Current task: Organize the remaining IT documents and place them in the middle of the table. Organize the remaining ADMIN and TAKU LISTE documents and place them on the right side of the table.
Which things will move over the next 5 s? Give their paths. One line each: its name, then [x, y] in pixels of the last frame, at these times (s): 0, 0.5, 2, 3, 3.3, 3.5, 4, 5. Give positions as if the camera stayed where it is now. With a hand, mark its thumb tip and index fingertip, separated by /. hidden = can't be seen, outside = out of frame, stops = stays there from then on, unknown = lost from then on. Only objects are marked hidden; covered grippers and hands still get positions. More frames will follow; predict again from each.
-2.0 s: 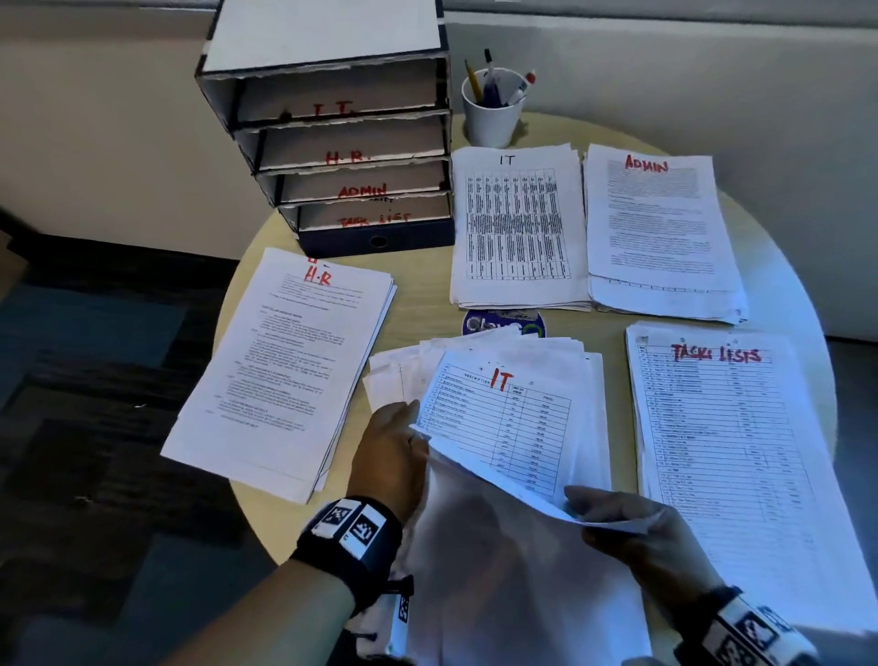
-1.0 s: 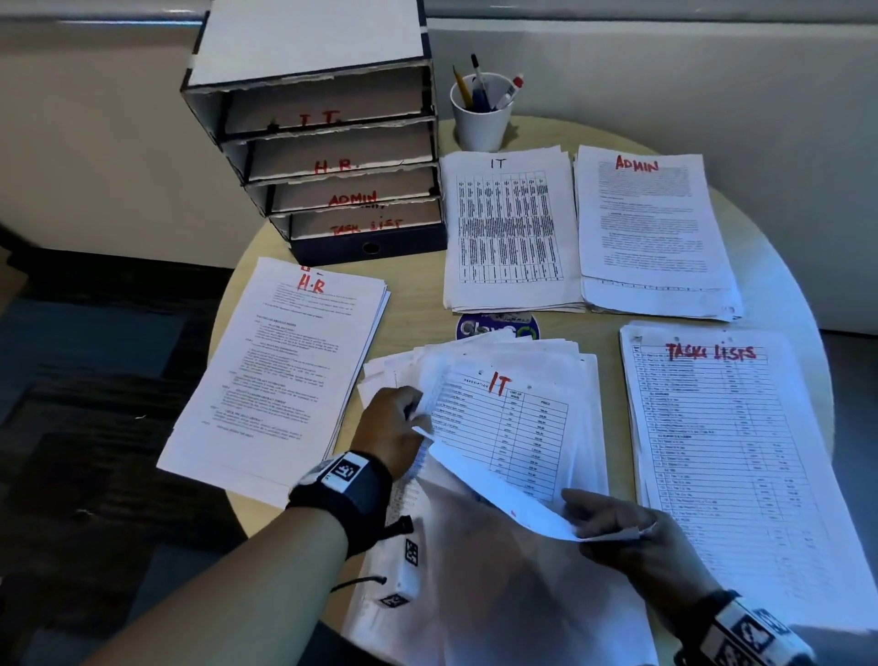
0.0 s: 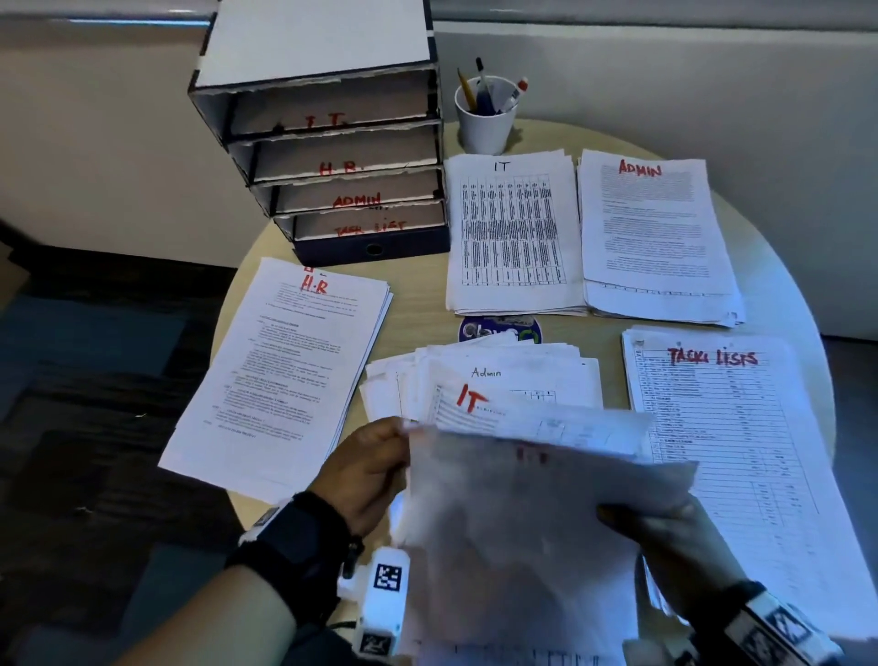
sheaf of papers labeled I.T.: [528, 536] [528, 492] [535, 397] [583, 449] [647, 396] [620, 269] [518, 226] [517, 234]
left hand: [431, 444]/[448, 427] [445, 460]/[448, 431] [473, 403]/[448, 351] [540, 360]/[565, 357] [364, 309]/[369, 311] [423, 412]/[424, 386] [454, 488]/[451, 409] [446, 390]/[444, 370]
right hand: [595, 519]/[591, 487] [606, 451]/[608, 427] [595, 392]/[621, 379] [638, 399]/[635, 383] [710, 326]/[720, 334] [717, 282]/[714, 291] [576, 241]/[582, 253] [519, 552]/[507, 483]

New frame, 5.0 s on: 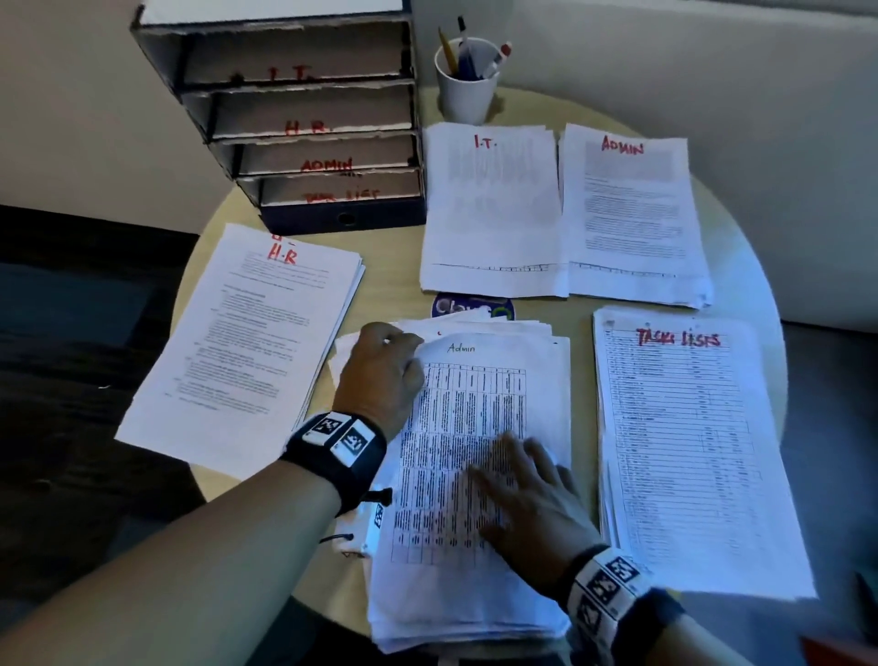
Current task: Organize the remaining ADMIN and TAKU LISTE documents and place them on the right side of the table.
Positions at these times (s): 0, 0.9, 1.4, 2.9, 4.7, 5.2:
sheaf of papers labeled Admin: [466, 474] [471, 482] [491, 524] [489, 512] [498, 508] [498, 507]
left hand: [415, 366]/[414, 346] [402, 392]/[412, 391] [398, 373]/[400, 342] [415, 369]/[415, 353] [417, 379]/[429, 373] [427, 389]/[429, 350]
right hand: [482, 523]/[473, 457] [536, 439]/[586, 382] [570, 463]/[562, 467] [538, 447]/[542, 430] unknown

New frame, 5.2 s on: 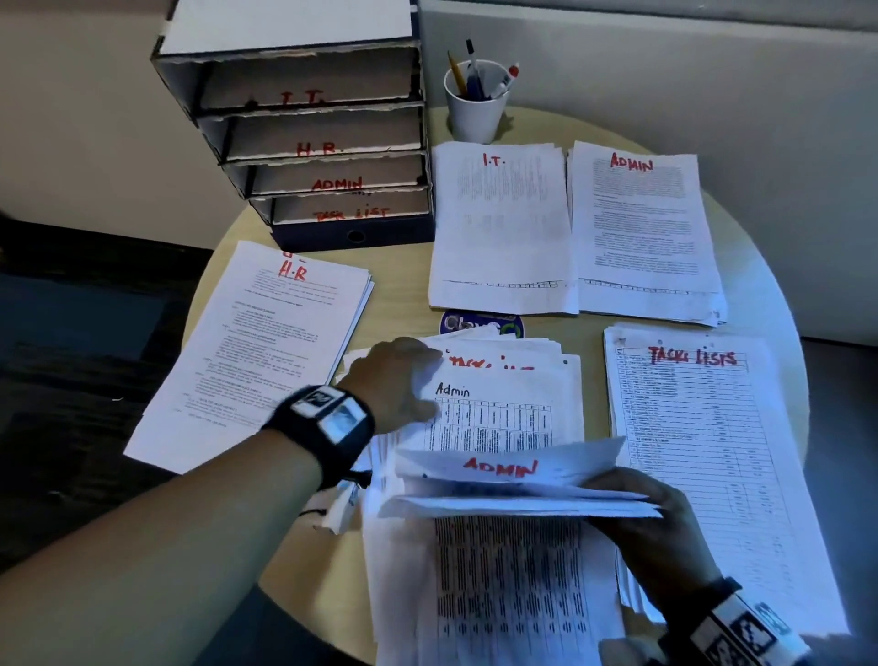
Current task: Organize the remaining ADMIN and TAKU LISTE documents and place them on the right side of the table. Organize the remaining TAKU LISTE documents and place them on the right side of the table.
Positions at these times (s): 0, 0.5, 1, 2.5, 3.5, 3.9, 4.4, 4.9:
sheaf of papers labeled Admin: [508, 529] [512, 543] [494, 478] [505, 372] [671, 313] [658, 203] [637, 224] [637, 224]
left hand: [435, 408]/[437, 367] [437, 450]/[443, 452] [428, 466]/[418, 475] [446, 388]/[432, 346] [438, 324]/[422, 277] [460, 450]/[447, 372] [449, 426]/[416, 366] [454, 401]/[422, 376]
right hand: [580, 510]/[584, 494] [598, 522]/[579, 505] [572, 430]/[591, 395] [569, 414]/[584, 384] [801, 290]/[794, 302] [728, 246]/[721, 260] [626, 329]/[637, 314] [522, 475]/[543, 429]

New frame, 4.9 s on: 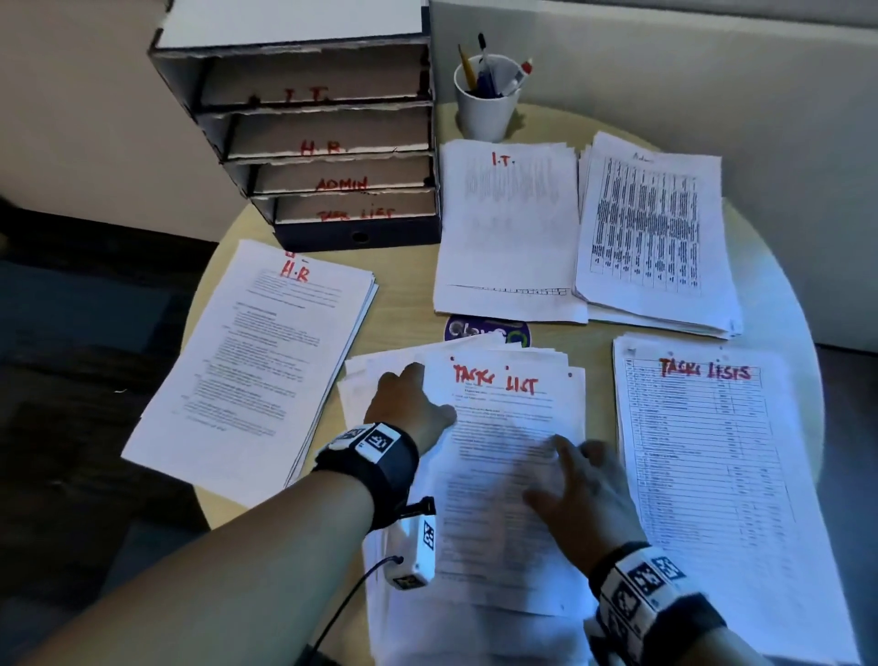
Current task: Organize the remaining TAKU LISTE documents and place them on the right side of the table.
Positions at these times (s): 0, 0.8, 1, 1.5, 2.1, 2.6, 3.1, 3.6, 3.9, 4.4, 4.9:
sheaf of papers labeled Task List: [491, 481] [507, 553] [509, 560] [518, 556] [515, 543] [525, 546] [521, 571] [509, 534] [513, 545] [512, 542] [496, 558]
left hand: [458, 411]/[425, 383] [427, 395]/[410, 383] [429, 397]/[417, 382] [434, 440]/[447, 440] [428, 440]/[435, 422] [417, 398]/[414, 396] [433, 405]/[426, 419] [414, 422]/[406, 409] [426, 426]/[417, 379] [421, 424]/[383, 431] [420, 449]/[430, 431]
right hand: [526, 489]/[548, 442] [573, 493]/[575, 487] [567, 500]/[567, 493] [576, 516]/[577, 494] [588, 490]/[596, 485] [592, 505]/[613, 449] [600, 532]/[599, 529] [585, 477]/[589, 478] [587, 515]/[594, 504] [584, 509]/[587, 504] [584, 507]/[589, 501]

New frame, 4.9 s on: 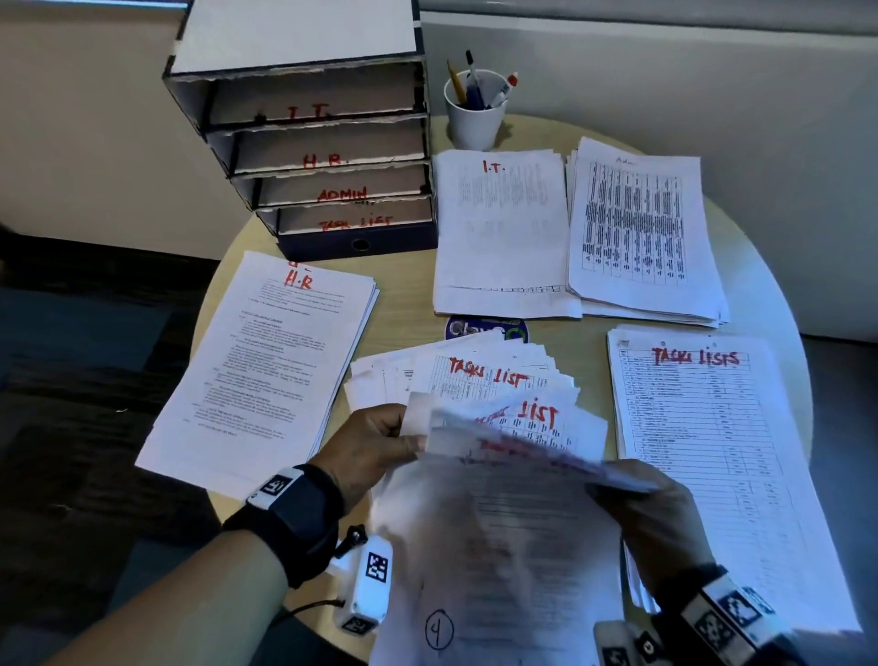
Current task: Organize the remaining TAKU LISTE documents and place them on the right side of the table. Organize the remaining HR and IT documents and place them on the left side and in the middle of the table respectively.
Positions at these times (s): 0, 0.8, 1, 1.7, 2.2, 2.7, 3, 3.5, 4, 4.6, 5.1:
sheaf of papers labeled Task List: [505, 549] [505, 564] [509, 566] [512, 550] [529, 551] [526, 544] [522, 543] [513, 534] [477, 457] [494, 242] [476, 421]
left hand: [428, 441]/[437, 424] [432, 396]/[413, 399] [444, 425]/[416, 385] [404, 436]/[417, 431] [427, 421]/[409, 404] [420, 426]/[418, 395] [436, 458]/[445, 455] [418, 419]/[432, 438] [416, 418]/[419, 419] [374, 343]/[360, 294] [415, 415]/[393, 363]
right hand: [588, 490]/[592, 484] [596, 521]/[586, 495] [597, 522]/[591, 502] [594, 521]/[593, 482] [602, 525]/[600, 488] [594, 523]/[591, 508] [590, 513]/[589, 479] [586, 492]/[587, 465] [577, 419]/[615, 346] [652, 367]/[655, 356] [561, 454]/[574, 424]

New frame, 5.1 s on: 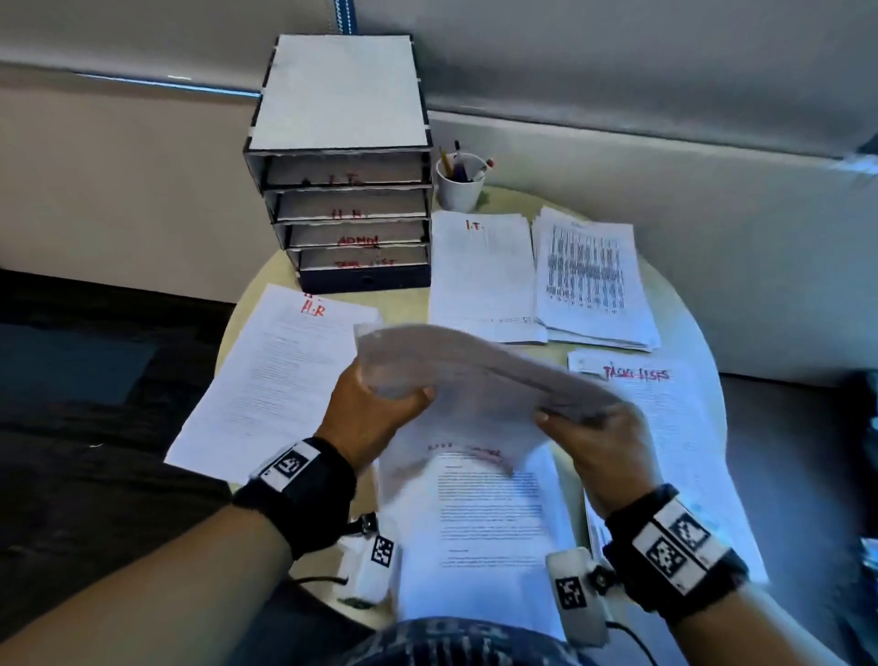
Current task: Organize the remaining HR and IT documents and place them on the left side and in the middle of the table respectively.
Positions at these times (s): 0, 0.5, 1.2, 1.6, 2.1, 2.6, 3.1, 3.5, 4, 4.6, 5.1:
sheaf of papers labeled Task List: [473, 398] [503, 365] [694, 442] [657, 451] stops
sheaf of papers labeled H.R.: [487, 522] [487, 522] [487, 522] [487, 522] [508, 507] [497, 517] [500, 529] [509, 508] [513, 516] [508, 516] [516, 512]
left hand: [430, 391]/[412, 356] [447, 366]/[450, 363] [452, 435]/[431, 413] [458, 460]/[414, 425] [444, 453]/[435, 425] [435, 461]/[452, 458] [446, 440]/[419, 403] [446, 452]/[450, 437] [430, 433]/[399, 418] [422, 465]/[428, 461] [419, 424]/[397, 406]
right hand: [534, 414]/[542, 391] [603, 377]/[656, 320] [745, 456]/[747, 470] [705, 467]/[750, 448] [519, 477]/[535, 428] [543, 448]/[592, 409] [571, 485]/[566, 474] [564, 468]/[564, 447] [557, 474]/[560, 452] [552, 465]/[552, 443] [563, 467]/[562, 452]

